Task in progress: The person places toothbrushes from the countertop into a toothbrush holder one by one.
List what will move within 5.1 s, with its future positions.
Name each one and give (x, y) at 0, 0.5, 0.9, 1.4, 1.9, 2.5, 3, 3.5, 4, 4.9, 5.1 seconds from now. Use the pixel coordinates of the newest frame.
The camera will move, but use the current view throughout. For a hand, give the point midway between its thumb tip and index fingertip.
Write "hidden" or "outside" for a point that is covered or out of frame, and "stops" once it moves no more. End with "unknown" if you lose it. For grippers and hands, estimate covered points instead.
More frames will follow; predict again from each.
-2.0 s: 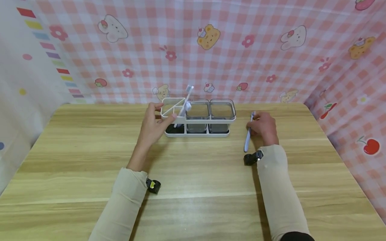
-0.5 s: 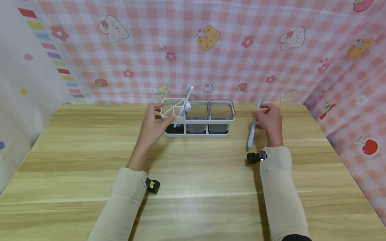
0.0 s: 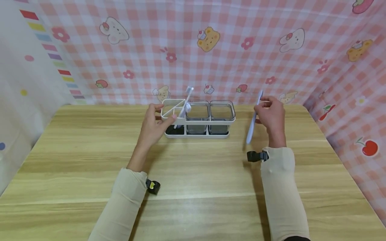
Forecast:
light blue toothbrush: (255, 116) (256, 110) (258, 104) (259, 98) (260, 92) (254, 85) (247, 82) (243, 80) (233, 77) (220, 74) (217, 73)
right hand: (254, 103) (256, 95) (259, 87) (260, 84) (263, 79) (259, 74) (252, 72) (249, 71) (240, 69) (224, 66) (222, 66)

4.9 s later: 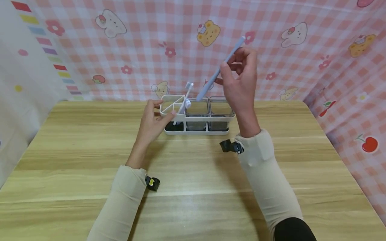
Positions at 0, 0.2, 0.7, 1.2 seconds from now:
light blue toothbrush: (220, 70) (218, 68) (209, 71) (200, 75)
right hand: (225, 61) (223, 61) (214, 60) (204, 64)

